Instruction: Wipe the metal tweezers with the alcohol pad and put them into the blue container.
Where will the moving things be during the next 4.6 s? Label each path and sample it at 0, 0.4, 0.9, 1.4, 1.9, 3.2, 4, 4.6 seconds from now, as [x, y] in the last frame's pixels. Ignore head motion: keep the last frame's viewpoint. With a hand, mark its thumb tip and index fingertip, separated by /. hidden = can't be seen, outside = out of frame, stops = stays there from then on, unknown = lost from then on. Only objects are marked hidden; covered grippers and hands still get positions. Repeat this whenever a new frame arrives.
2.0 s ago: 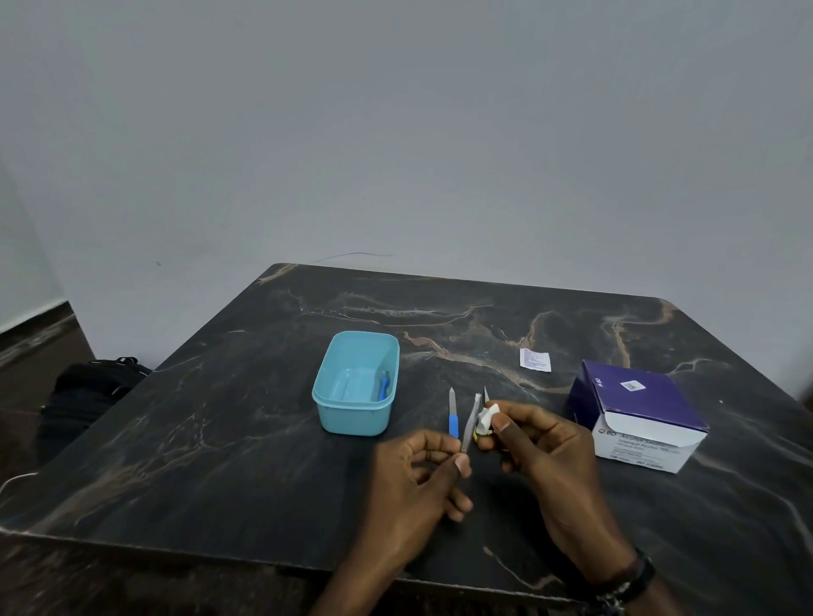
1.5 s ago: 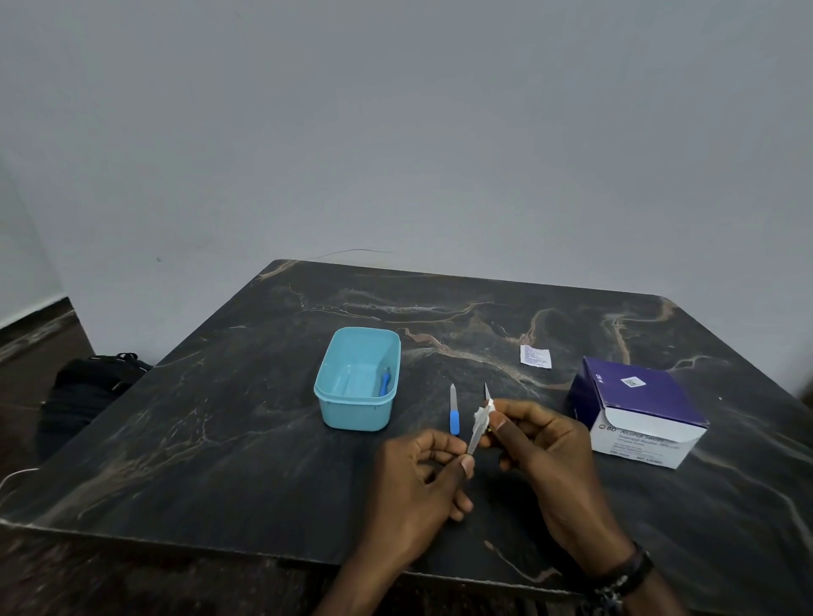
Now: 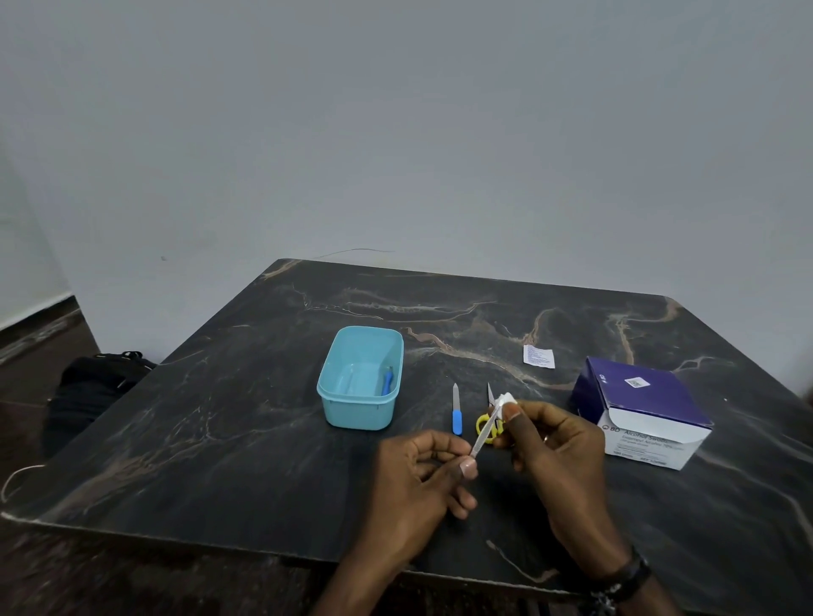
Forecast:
white alcohol pad: [503, 405] [493, 412] [478, 431] [475, 434] [474, 435] [475, 432] [508, 403] [501, 405]
right hand: [506, 406]/[494, 412] [493, 410]/[480, 418] [482, 428]/[474, 449] [478, 433]/[472, 454] [477, 434]/[472, 456] [479, 430]/[471, 450] [509, 404]/[497, 407] [504, 407]/[490, 411]

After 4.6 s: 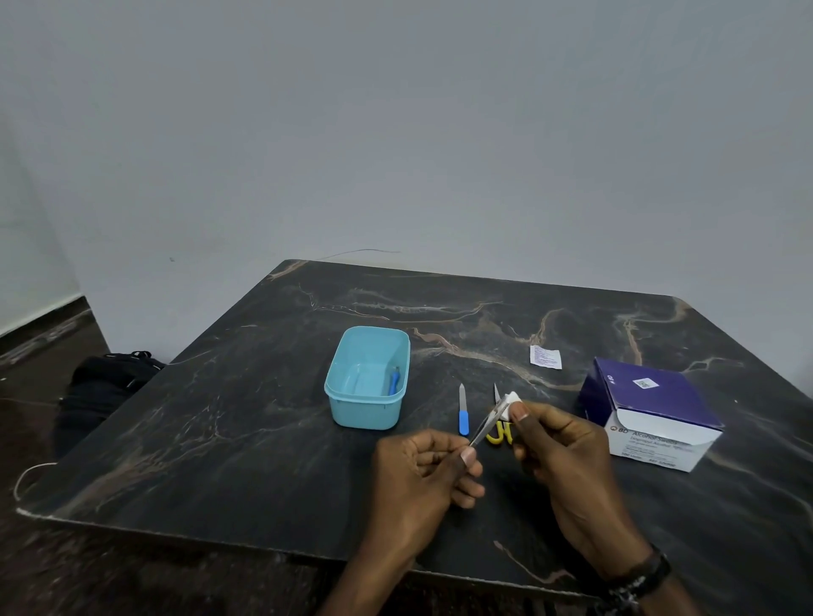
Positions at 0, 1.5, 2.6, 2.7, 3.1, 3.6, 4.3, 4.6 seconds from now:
metal tweezers: [485, 428] [491, 440] [486, 434] [488, 433] [486, 433] [489, 437] [480, 431] [436, 422]
white alcohol pad: [508, 405] [495, 418] [481, 436] [488, 427] [481, 436] [489, 426] [494, 426] [485, 430]
left hand: [470, 448]/[474, 450] [481, 462]/[482, 465] [475, 456]/[478, 461] [480, 458]/[481, 462] [476, 457]/[476, 463] [481, 460]/[482, 467] [461, 435]/[462, 442] [428, 418]/[430, 417]
right hand: [511, 408]/[497, 412] [498, 418]/[485, 432] [485, 433]/[481, 457] [491, 426]/[482, 441] [484, 433]/[481, 459] [489, 428]/[478, 446] [496, 423]/[488, 441] [487, 425]/[476, 440]

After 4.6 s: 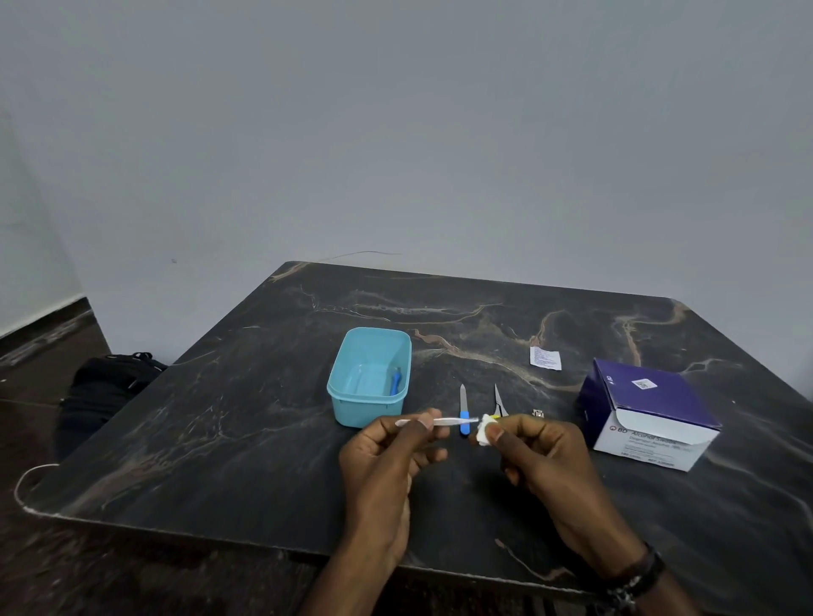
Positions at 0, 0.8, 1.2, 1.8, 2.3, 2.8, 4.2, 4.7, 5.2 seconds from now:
metal tweezers: [438, 422] [453, 451] [458, 466] [472, 428] [480, 432] [483, 438] [481, 449] [485, 445] [486, 444]
white alcohol pad: [486, 429] [468, 451] [460, 470] [474, 438] [498, 414] [494, 415] stops
left hand: [430, 417]/[432, 416] [452, 426]/[462, 422] [460, 435]/[465, 432] [481, 468]/[474, 420] [491, 475]/[479, 436] [492, 478]/[485, 443] [491, 470]/[485, 461] [482, 463]/[495, 467] [485, 464]/[489, 462]
right hand: [488, 425]/[477, 439] [470, 446]/[460, 454] [459, 458]/[452, 469] [479, 428]/[466, 438] [501, 413]/[490, 416] [498, 414]/[487, 419] [487, 420]/[478, 436] [490, 422]/[478, 429] [493, 422]/[481, 432]

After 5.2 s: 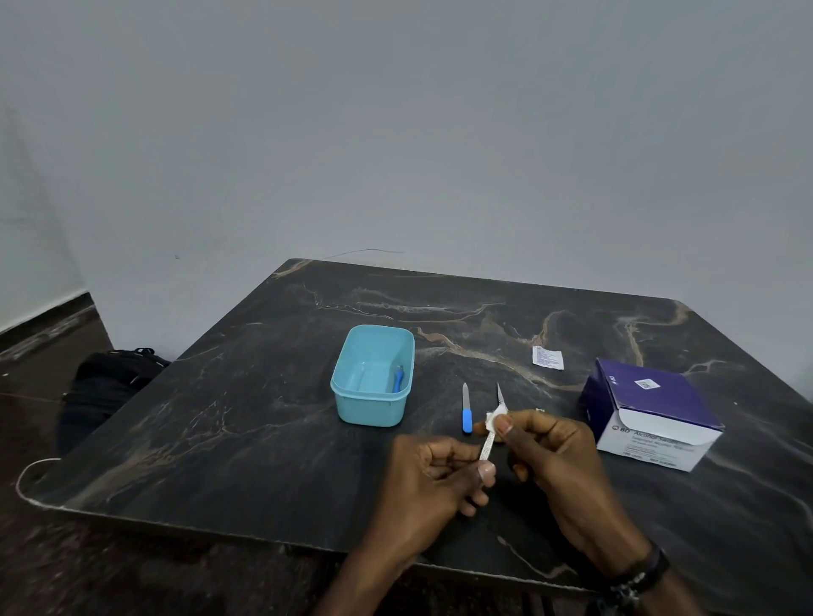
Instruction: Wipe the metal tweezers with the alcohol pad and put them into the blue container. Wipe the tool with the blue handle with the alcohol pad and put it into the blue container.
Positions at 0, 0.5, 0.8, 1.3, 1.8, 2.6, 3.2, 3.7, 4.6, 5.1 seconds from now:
metal tweezers: [489, 442] [490, 445] [488, 443] [488, 443] [488, 442] [456, 437] [448, 426] [369, 334] [378, 366] [382, 381]
white alcohol pad: [495, 419] [500, 415] [494, 422] [495, 421] [495, 423] [466, 461] [460, 480] [458, 479] [476, 441] [523, 410]
left hand: [488, 462]/[492, 460] [489, 465]/[491, 462] [488, 461]/[491, 461] [488, 459]/[492, 459] [490, 455]/[489, 456] [468, 424]/[464, 437] [458, 417]/[457, 432] [396, 312]/[352, 320] [450, 321]/[451, 316] [477, 387]/[474, 380]
right hand: [496, 421]/[484, 430] [499, 415]/[486, 424] [493, 420]/[483, 430] [494, 419]/[483, 429] [494, 422]/[484, 435] [465, 457]/[459, 471] [456, 474]/[457, 489] [453, 472]/[454, 489] [474, 433]/[470, 452] [527, 408]/[514, 420]

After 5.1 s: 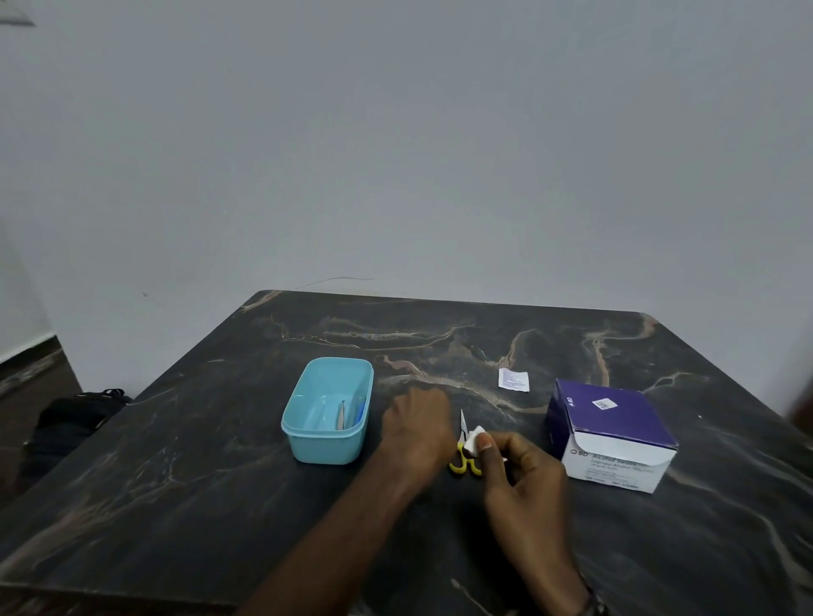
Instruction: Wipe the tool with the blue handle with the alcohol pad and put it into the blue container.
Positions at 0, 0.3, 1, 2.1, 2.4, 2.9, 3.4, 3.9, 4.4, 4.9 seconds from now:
white alcohol pad: [475, 439] [472, 441] [473, 441] [444, 458] [440, 462] [446, 457] [447, 455] [451, 451] [444, 459] [476, 434]
blue-handled nail file: [428, 429] [429, 422] [433, 408] [444, 456] [444, 457] [447, 463] [447, 463] [448, 465] [443, 461] [451, 467]
left hand: [432, 418]/[432, 409] [424, 425]/[423, 416] [427, 411]/[425, 407] [440, 488]/[436, 463] [441, 489]/[418, 442] [443, 494]/[427, 451] [440, 492]/[425, 451] [442, 493]/[429, 454] [438, 491]/[426, 455] [438, 487]/[445, 473]
right hand: [480, 437]/[466, 452] [477, 438]/[465, 456] [476, 436]/[464, 452] [447, 453]/[432, 464] [436, 461]/[429, 476] [443, 457]/[434, 473] [442, 456]/[433, 471] [446, 451]/[437, 466] [442, 459]/[432, 474] [470, 436]/[458, 446]

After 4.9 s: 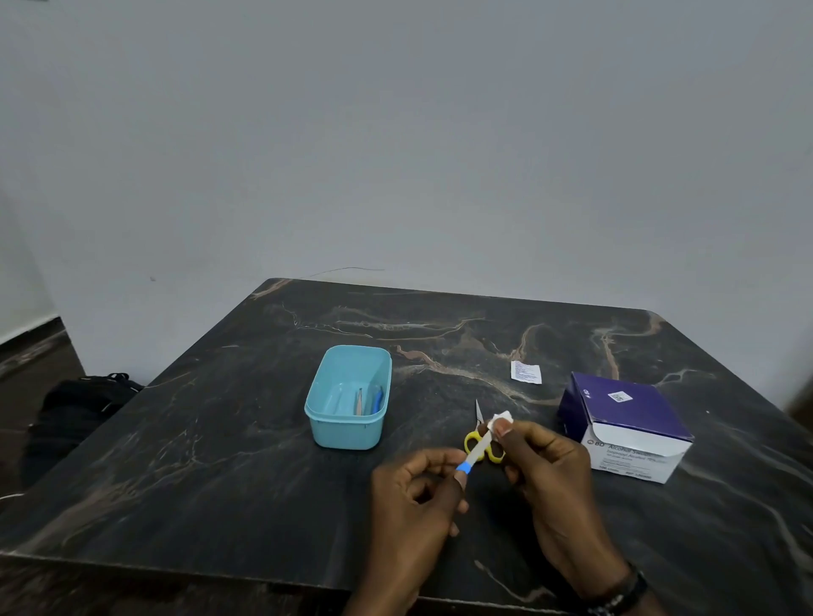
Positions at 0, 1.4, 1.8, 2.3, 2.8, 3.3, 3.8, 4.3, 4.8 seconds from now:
white alcohol pad: [500, 422] [466, 447] [469, 444] [480, 439] [479, 440] [464, 453] [462, 455] [461, 456] [482, 438]
blue-handled nail file: [475, 453] [452, 462] [463, 467] [471, 475] [469, 476] [462, 469] [461, 471] [460, 471] [445, 461]
left hand: [463, 472]/[470, 459] [456, 467]/[464, 431] [462, 480]/[448, 426] [467, 482]/[452, 424] [466, 483]/[456, 428] [460, 478]/[454, 431] [462, 473]/[450, 429] [461, 474]/[447, 430] [451, 460]/[429, 426]
right hand: [494, 424]/[482, 433] [467, 443]/[452, 459] [470, 439]/[457, 463] [471, 439]/[464, 458] [471, 442]/[465, 464] [459, 455]/[455, 477] [457, 458]/[456, 487] [455, 459]/[453, 485] [471, 441]/[470, 464]

